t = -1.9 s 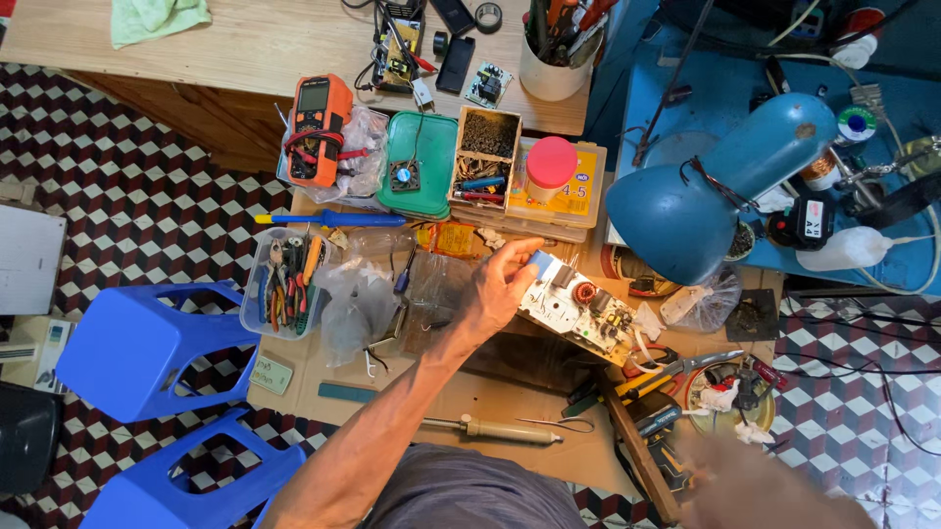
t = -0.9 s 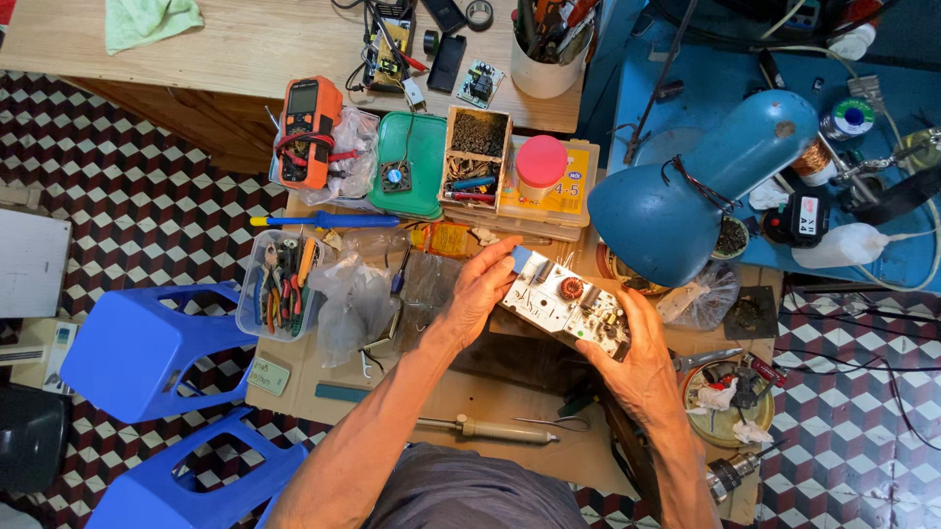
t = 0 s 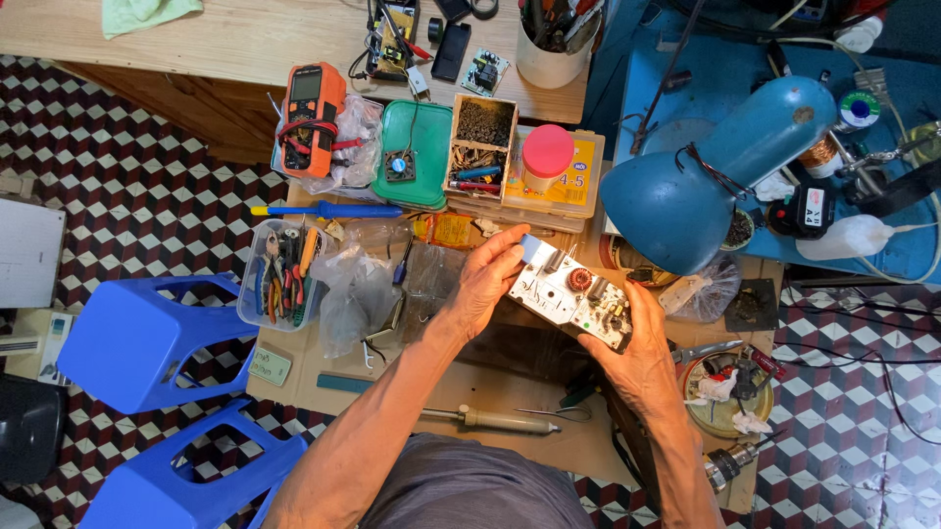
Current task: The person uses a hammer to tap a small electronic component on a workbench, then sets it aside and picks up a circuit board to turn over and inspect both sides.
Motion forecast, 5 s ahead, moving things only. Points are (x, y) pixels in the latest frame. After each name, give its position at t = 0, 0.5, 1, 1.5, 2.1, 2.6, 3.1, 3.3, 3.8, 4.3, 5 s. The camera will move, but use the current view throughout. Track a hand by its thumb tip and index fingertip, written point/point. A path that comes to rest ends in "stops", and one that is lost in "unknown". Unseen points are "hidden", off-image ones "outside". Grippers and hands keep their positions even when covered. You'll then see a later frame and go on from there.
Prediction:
white and green circuit board with attached yellow display board: (570, 294) (564, 294) (561, 297) (560, 298) (536, 346) (528, 343) (533, 338) (536, 337) (555, 313) (576, 299) (573, 304)
left hand: (518, 250)/(526, 231) (508, 253)/(517, 234) (498, 257)/(506, 239) (495, 261)/(504, 242) (468, 321)/(477, 299) (463, 314)/(473, 289) (468, 312)/(476, 289) (468, 310)/(477, 287) (481, 287)/(491, 261) (510, 261)/(522, 236) (506, 265)/(518, 244)
right hand: (584, 339)/(631, 279) (585, 337)/(631, 279) (582, 337)/(631, 282) (580, 342)/(629, 286) (642, 356)/(629, 352) (648, 355)/(614, 350) (651, 356)/(619, 350) (658, 353)/(632, 343) (657, 329)/(649, 313) (644, 312)/(636, 301) (649, 309)/(638, 296)

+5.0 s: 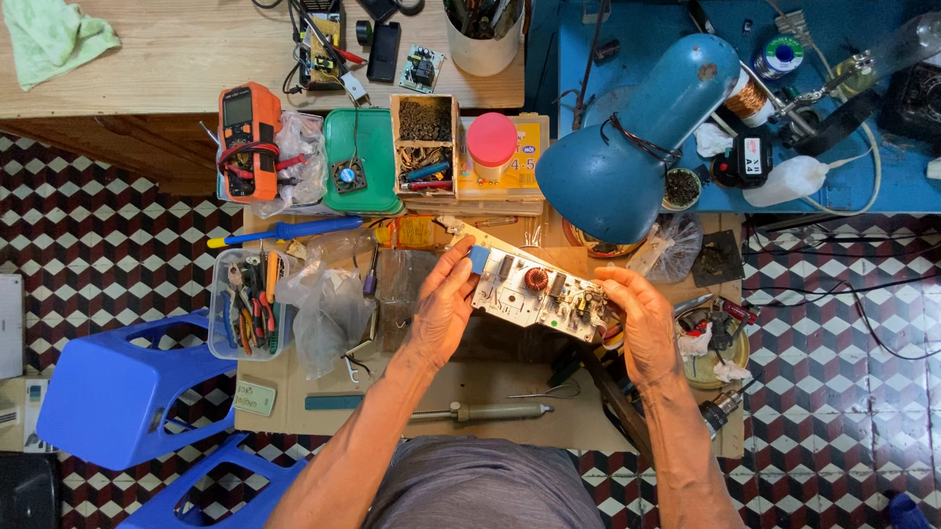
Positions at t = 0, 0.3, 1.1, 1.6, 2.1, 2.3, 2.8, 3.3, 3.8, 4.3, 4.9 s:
white and green circuit board with attached yellow display board: (537, 291) (538, 293) (538, 290) (538, 280) (536, 284) (535, 284) (533, 284) (534, 283) (535, 283) (537, 283) (519, 300)
left hand: (464, 264)/(474, 241) (464, 264)/(473, 239) (478, 260)/(478, 239) (478, 289)/(465, 249) (474, 298)/(464, 253) (473, 298)/(464, 256) (472, 299)/(461, 256) (476, 304)/(465, 260) (480, 313)/(467, 263) (484, 322)/(472, 266) (477, 292)/(472, 280)
right hand: (610, 284)/(598, 273) (608, 287)/(597, 275) (597, 308)/(596, 287) (584, 320)/(597, 289) (578, 322)/(603, 281) (579, 322)/(602, 281) (579, 322)/(600, 281) (583, 321)/(590, 289) (585, 319)/(593, 286) (590, 315)/(596, 284) (589, 298)/(586, 282)

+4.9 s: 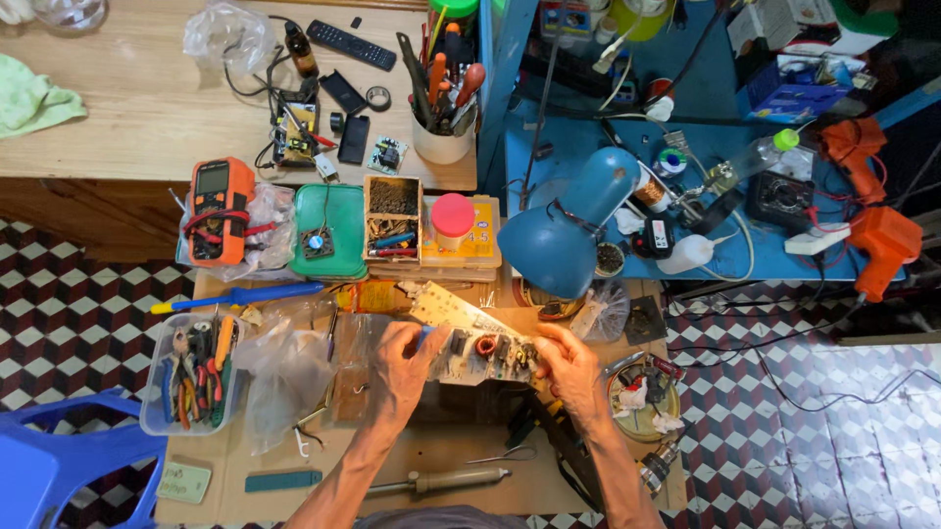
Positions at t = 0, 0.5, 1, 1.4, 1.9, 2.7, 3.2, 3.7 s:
white and green circuit board with attached yellow display board: (479, 350) (477, 354) (474, 361) (473, 357) (473, 351) (464, 338) (471, 334) (471, 332)
small gray metal tool: hidden hidden hidden hidden hidden (569, 364) (518, 413) (486, 392)
left hand: (442, 341)/(437, 331) (424, 331)/(422, 355) (424, 357)/(421, 350) (425, 361)/(420, 351) (424, 356)/(421, 345) (412, 344)/(419, 337) (424, 351)/(434, 346) (439, 358)/(443, 343)
right hand: (542, 347)/(538, 334) (581, 342)/(572, 333) (642, 266)/(642, 247) (637, 268)/(645, 265) (638, 267)/(643, 251) (581, 361)/(576, 360) (513, 404)/(516, 385) (483, 397)/(482, 373)

